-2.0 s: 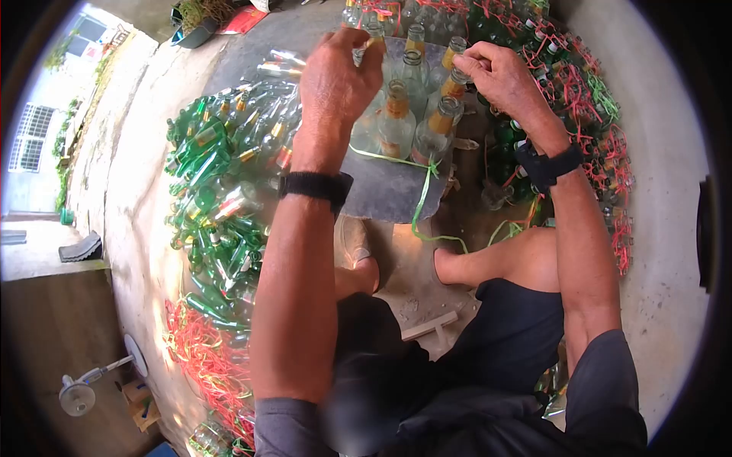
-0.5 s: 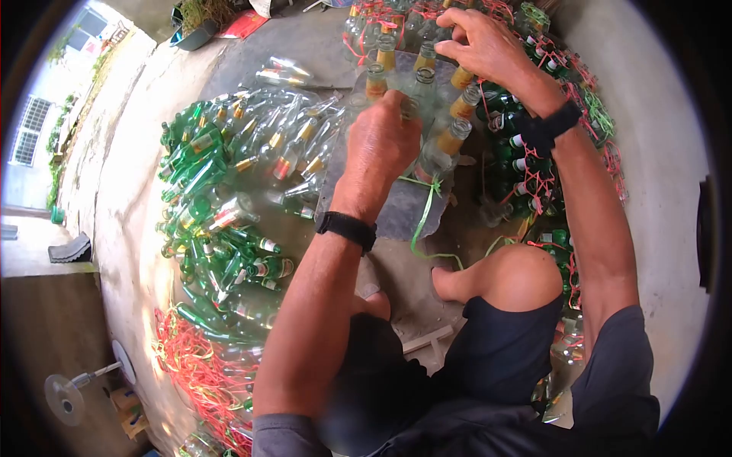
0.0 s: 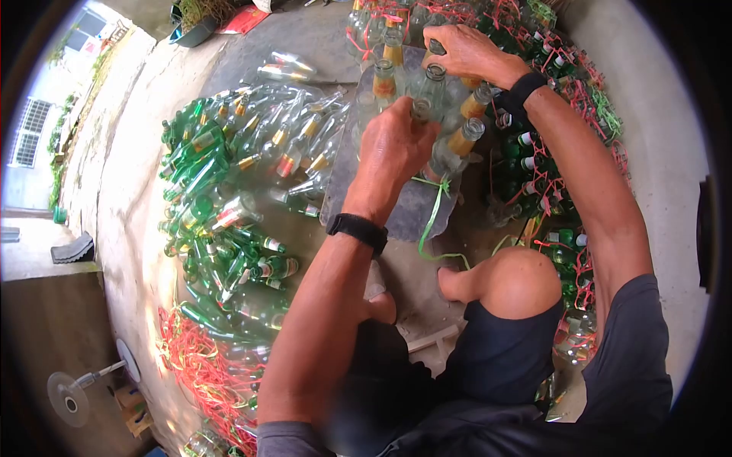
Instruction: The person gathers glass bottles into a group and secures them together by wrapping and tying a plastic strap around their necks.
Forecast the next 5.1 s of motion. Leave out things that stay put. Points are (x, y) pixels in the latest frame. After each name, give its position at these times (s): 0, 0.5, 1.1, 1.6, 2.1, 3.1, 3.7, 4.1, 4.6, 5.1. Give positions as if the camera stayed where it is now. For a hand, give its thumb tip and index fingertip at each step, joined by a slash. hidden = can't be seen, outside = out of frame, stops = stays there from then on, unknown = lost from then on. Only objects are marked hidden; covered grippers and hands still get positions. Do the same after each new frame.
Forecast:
greenish clear glass bottle: (431, 88) (431, 88) (431, 88) (431, 88) (431, 88) (431, 88) (428, 100) stops
left hand: (432, 127)/(415, 118) (434, 127)/(413, 115) (430, 130)/(412, 117) (427, 134)/(410, 119) (428, 135)/(414, 119) (423, 141)/(410, 131) (426, 146)/(409, 136) (423, 144)/(411, 134) (435, 135)/(404, 99) (437, 127)/(423, 76)
right hand: (427, 59)/(434, 41) (428, 56)/(437, 39) (430, 52)/(435, 33) (437, 53)/(439, 41) (438, 49)/(444, 36) (441, 38)/(447, 26) (419, 85)/(432, 69) (415, 100)/(429, 87) (418, 104)/(432, 88) (422, 105)/(431, 87)

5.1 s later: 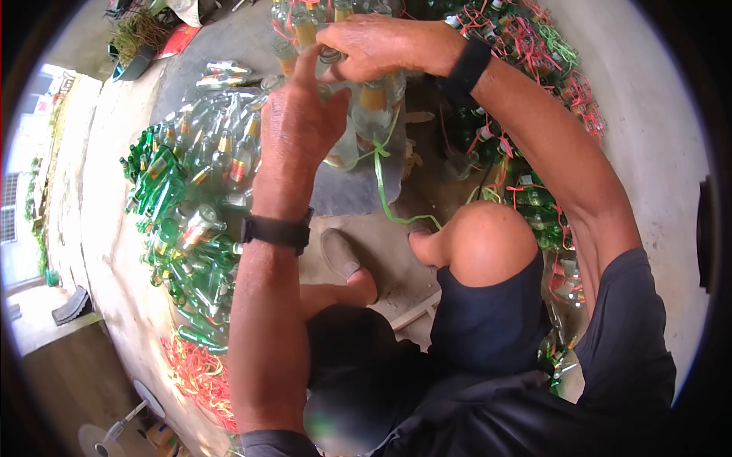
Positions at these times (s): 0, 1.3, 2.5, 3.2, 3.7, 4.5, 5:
clear glass bottle: hidden hidden outside (328, 11) (321, 15) (332, 30) (348, 56)
right hand: (329, 74)/(337, 54) (460, 163)/(471, 154) outside outside outside outside (337, 41)/(355, 22)

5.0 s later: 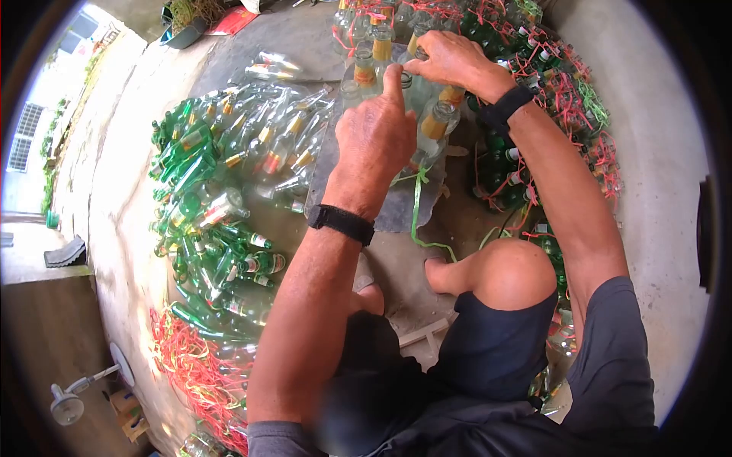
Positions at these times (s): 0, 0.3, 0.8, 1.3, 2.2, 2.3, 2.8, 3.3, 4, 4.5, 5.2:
green plastic strap: (420, 182) (420, 182) (420, 182) (420, 182) (420, 192) (421, 193) (436, 177) (442, 159) (454, 132) (514, 166) (451, 112)
left hand: (408, 117)/(388, 71) (409, 116)/(394, 71) (407, 121)/(387, 72) (408, 120)/(389, 74) (411, 125)/(390, 70) (409, 126)/(387, 71) (391, 128)/(366, 77) (423, 140)/(421, 117) (447, 131)/(428, 116) stops
right hand: (409, 65)/(426, 50) (403, 66)/(422, 54) (410, 62)/(424, 52) (420, 53)/(428, 42) (412, 207)/(411, 212) (415, 212)/(415, 219) (448, 181)/(454, 192) (458, 149)/(474, 153) (451, 109)/(461, 106) (433, 93)/(451, 92) (450, 99)/(467, 102)

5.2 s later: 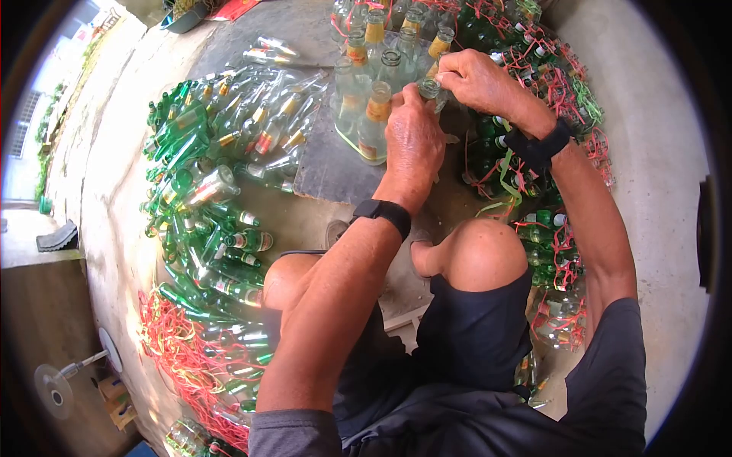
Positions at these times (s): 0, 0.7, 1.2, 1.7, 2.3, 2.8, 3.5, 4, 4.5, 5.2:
green plastic strap: (439, 91) (439, 106) (439, 111) (436, 111) (435, 112) (428, 102) (482, 110) (504, 59) (362, 16) (328, 62)
left hand: (430, 104)/(419, 90) (430, 106)/(420, 95) (430, 106)/(420, 99) (424, 116)/(416, 97) (430, 126)/(428, 95) (430, 124)/(433, 118) (428, 117)/(426, 121) (418, 103)/(427, 113) (402, 107)/(415, 113) (378, 110)/(398, 120)
right hand: (437, 78)/(454, 82) (445, 99)/(452, 105) (447, 117)/(449, 120) (446, 129)/(452, 131) (445, 133)/(449, 130) (445, 117)/(450, 120) (530, 117)/(528, 132) (602, 47)/(597, 65) outside (341, 22)/(355, 21)

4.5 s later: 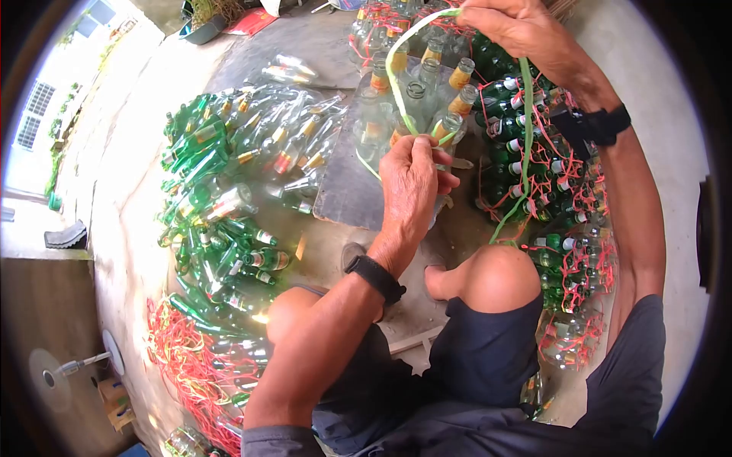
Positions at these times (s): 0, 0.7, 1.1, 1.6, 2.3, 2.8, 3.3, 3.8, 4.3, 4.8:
green plastic strap: (396, 51) (358, 92) (366, 83) (369, 76) (366, 87) (364, 94) (367, 95) (364, 91) stops
left hand: (428, 141)/(439, 146) (404, 142)/(422, 151) (401, 144)/(419, 156) stops
right hand: (463, 12)/(461, 25) (369, 51)/(382, 50) (391, 41)/(397, 42) (428, 32)/(437, 34) (406, 36)/(420, 36) (419, 40)/(429, 46) (436, 44)/(450, 52) (470, 69)/(461, 72) (470, 113)/(459, 79) (460, 111)/(462, 72)

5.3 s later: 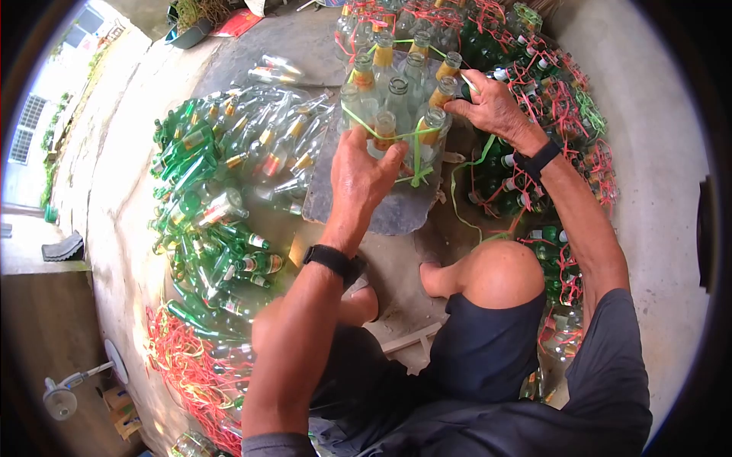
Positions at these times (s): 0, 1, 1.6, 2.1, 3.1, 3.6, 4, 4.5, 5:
green plastic strap: (377, 135) (383, 139) (386, 139) (393, 140) (402, 137) (405, 137) (403, 138) (394, 140) (407, 135)
left hand: (400, 148)/(381, 140) (428, 142)/(387, 130) (430, 141)/(384, 132) (435, 175)/(418, 160) (437, 137)/(425, 126) (436, 137)/(427, 132) (441, 143)/(425, 131) (435, 143)/(425, 142) (435, 136)/(426, 128)
right hand: (446, 106)/(454, 76) (441, 101)/(444, 75) (437, 100)/(452, 78) (438, 101)/(455, 87) (455, 106)/(463, 106) (456, 138)/(463, 137) (444, 156)/(450, 154) (430, 135)/(431, 127) (418, 117)/(423, 112)

